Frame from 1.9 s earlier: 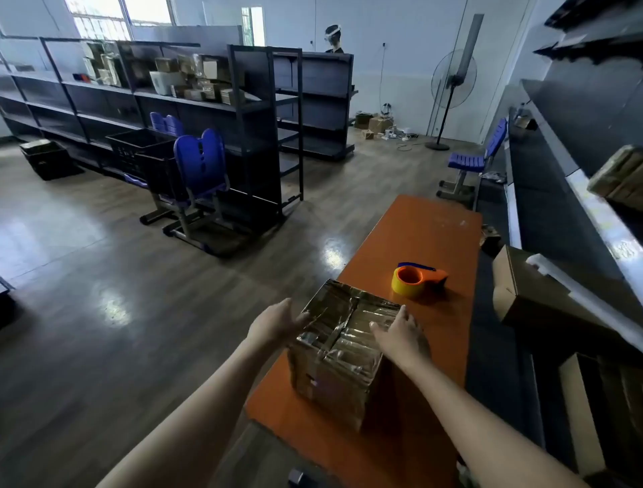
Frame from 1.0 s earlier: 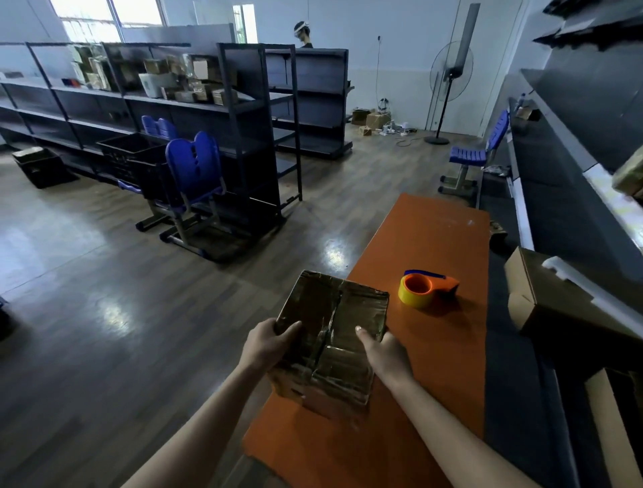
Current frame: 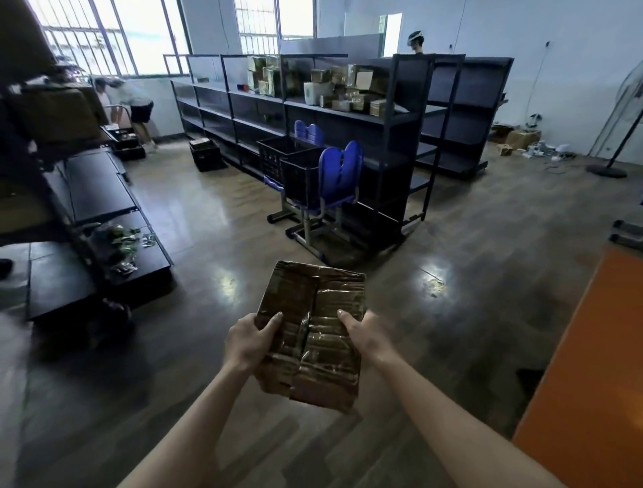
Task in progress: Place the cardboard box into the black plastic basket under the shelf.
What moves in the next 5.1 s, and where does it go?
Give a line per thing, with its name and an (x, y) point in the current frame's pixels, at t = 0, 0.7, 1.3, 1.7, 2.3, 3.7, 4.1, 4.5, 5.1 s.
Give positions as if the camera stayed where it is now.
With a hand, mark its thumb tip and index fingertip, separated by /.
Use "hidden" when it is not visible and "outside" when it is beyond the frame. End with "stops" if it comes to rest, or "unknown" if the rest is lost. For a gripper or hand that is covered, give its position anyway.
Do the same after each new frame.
large tape-wrapped cardboard box: (311, 332) (287, 238) (275, 194) (259, 167) (261, 152) (292, 130) (297, 128) (296, 121) (297, 115)
left hand: (280, 311)/(274, 327) (266, 224)/(263, 235) (260, 184)/(259, 192) (246, 158)/(245, 164) (251, 144)/(250, 150) (289, 123)/(287, 128) (294, 123)/(288, 124) (292, 110)/(292, 121) (294, 113)/(294, 119)
right hand: (339, 310)/(343, 316) (304, 221)/(311, 226) (287, 183)/(292, 188) (269, 159)/(275, 166) (270, 144)/(275, 150) (299, 125)/(304, 131) (305, 125)/(312, 131) (301, 123)/(302, 124) (294, 113)/(308, 117)

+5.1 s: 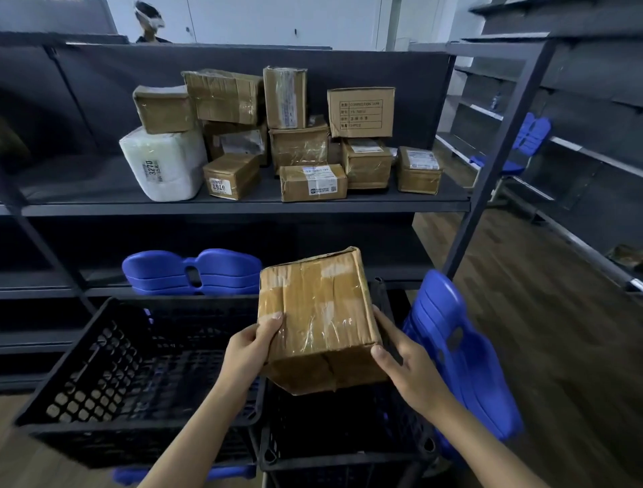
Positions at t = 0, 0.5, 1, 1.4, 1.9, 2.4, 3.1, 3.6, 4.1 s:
large tape-wrapped cardboard box: (320, 320) (323, 327) (318, 319) (321, 317) (327, 311) (335, 305) (334, 303) (317, 358) (338, 355)
left hand: (280, 310)/(289, 329) (286, 332)/(278, 327) (260, 325)/(289, 348) (268, 344)/(283, 348) (278, 338)/(270, 331) (308, 302)/(308, 293) (299, 318)/(303, 304) (337, 293)/(337, 238) (332, 320)/(314, 310)
right hand: (372, 345)/(374, 303) (358, 328)/(370, 296) (344, 359)/(340, 306) (362, 309)/(381, 277) (367, 327)/(365, 315) (370, 331)/(372, 313) (375, 309)/(369, 303) (357, 318)/(348, 297) (346, 300)/(331, 277)

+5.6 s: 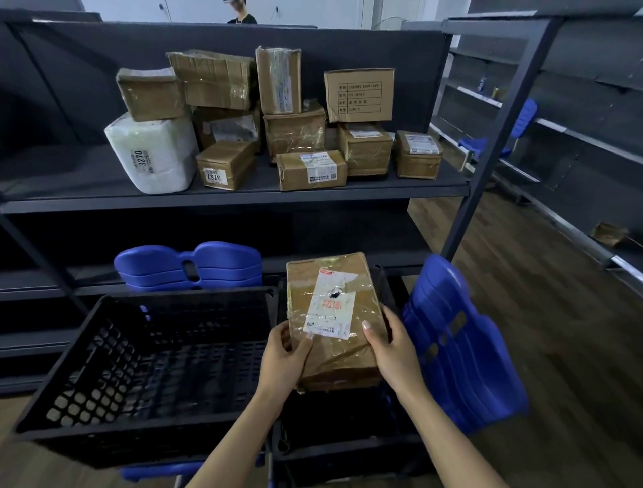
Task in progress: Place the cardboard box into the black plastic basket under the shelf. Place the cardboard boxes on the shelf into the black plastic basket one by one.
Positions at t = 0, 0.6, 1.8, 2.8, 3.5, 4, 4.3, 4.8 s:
large tape-wrapped cardboard box: (334, 320) (337, 319) (319, 331) (317, 324) stops
left hand: (310, 334)/(298, 326) (323, 337)/(303, 320) (307, 342)/(294, 329) (304, 348)/(306, 329) (307, 312)/(308, 284) (305, 196)/(300, 172) (323, 125)/(314, 104) (338, 79)/(321, 77)
right hand: (363, 320)/(376, 302) (364, 325)/(373, 306) (335, 341)/(345, 321) (337, 367)/(329, 360) (328, 302)/(326, 279) (351, 184)/(358, 160) (378, 121)/(389, 101) (386, 70)/(399, 62)

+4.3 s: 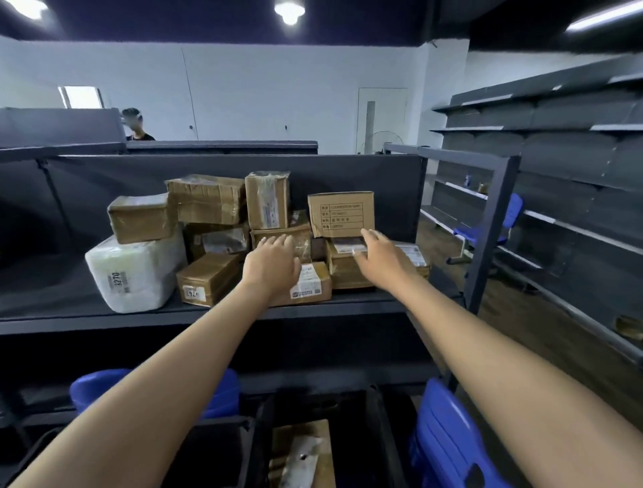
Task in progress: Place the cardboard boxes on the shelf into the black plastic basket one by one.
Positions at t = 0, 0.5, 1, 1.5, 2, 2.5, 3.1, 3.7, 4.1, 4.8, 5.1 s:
flat printed correction-tape carton: (342, 214) (341, 215) (344, 217) (348, 213) (343, 216) (282, 273) (208, 327) (177, 340) (162, 324) (176, 357) (169, 374)
left hand: (297, 253)/(290, 232) (318, 203)/(304, 200) (324, 187)/(318, 209) (327, 202)/(334, 207) (317, 226)/(307, 213) (221, 329)/(218, 309) (102, 410)/(116, 372) (87, 360)/(81, 386) (67, 353)/(109, 348) (93, 364)/(99, 382) (86, 378)/(100, 370)
right hand: (355, 246)/(365, 225) (364, 194)/(377, 185) (366, 185)/(371, 200) (378, 203)/(371, 216) (388, 226)/(379, 220) (320, 333)/(329, 301) (225, 391)/(241, 356) (233, 372)/(244, 329) (223, 358)/(242, 337) (213, 354)/(226, 327) (198, 372)/(217, 340)

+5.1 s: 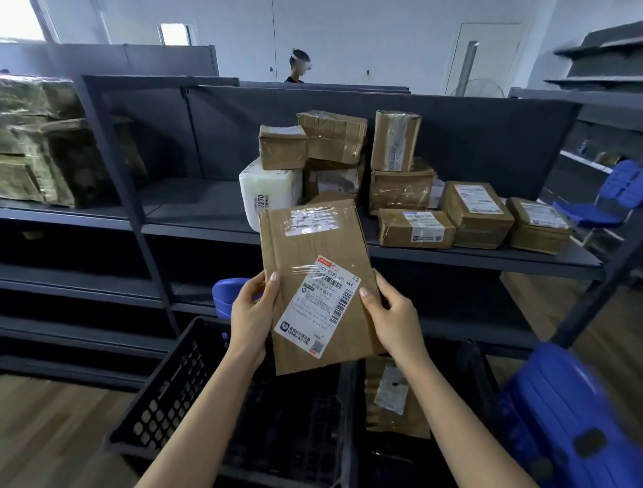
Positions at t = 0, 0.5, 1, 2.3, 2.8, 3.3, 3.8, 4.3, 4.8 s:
flat printed correction-tape carton: (320, 287) (279, 323) (291, 374) (297, 411) (302, 418) stops
left hand: (277, 273)/(278, 270) (251, 317)/(254, 311) (261, 376)/(261, 359) (272, 416)/(272, 396) (282, 436)/(277, 400) (283, 452)/(295, 408) (279, 445)/(294, 409) (279, 377)/(281, 348) (254, 260)/(252, 238)
right hand: (364, 286)/(373, 263) (312, 328)/(329, 313) (305, 381)/(329, 363) (309, 416)/(336, 393) (310, 438)/(335, 407) (310, 440)/(313, 407) (312, 444)/(317, 410) (289, 373)/(303, 347) (282, 262)/(302, 248)

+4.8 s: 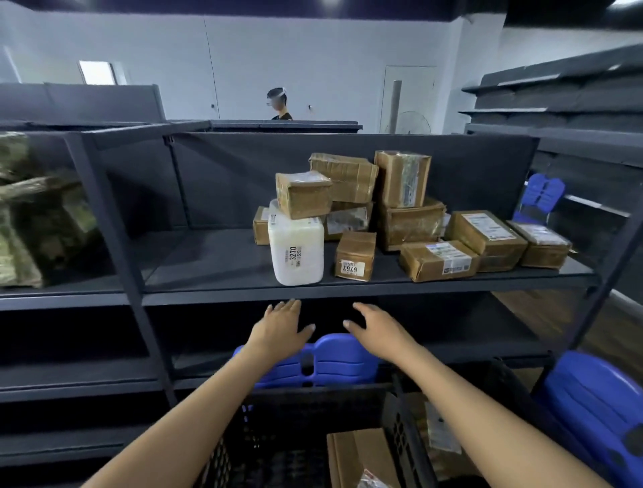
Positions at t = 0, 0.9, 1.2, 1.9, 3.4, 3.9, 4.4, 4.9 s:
small cardboard box with white label: (303, 194) (305, 194) (303, 196) (309, 194) (478, 358) (465, 340) (478, 354) (518, 394)
left hand: (313, 322)/(298, 296) (295, 179)/(280, 183) (291, 173)/(279, 191) (299, 181)/(299, 176) (509, 384)/(461, 348) (477, 360)/(445, 329) (485, 370)/(459, 355) (526, 420)/(499, 387)
right hand: (344, 319)/(354, 299) (322, 177)/(333, 174) (318, 170)/(324, 180) (321, 182)/(323, 182) (548, 392)/(525, 345) (523, 363)/(508, 336) (523, 374)/(518, 352) (559, 414)/(554, 399)

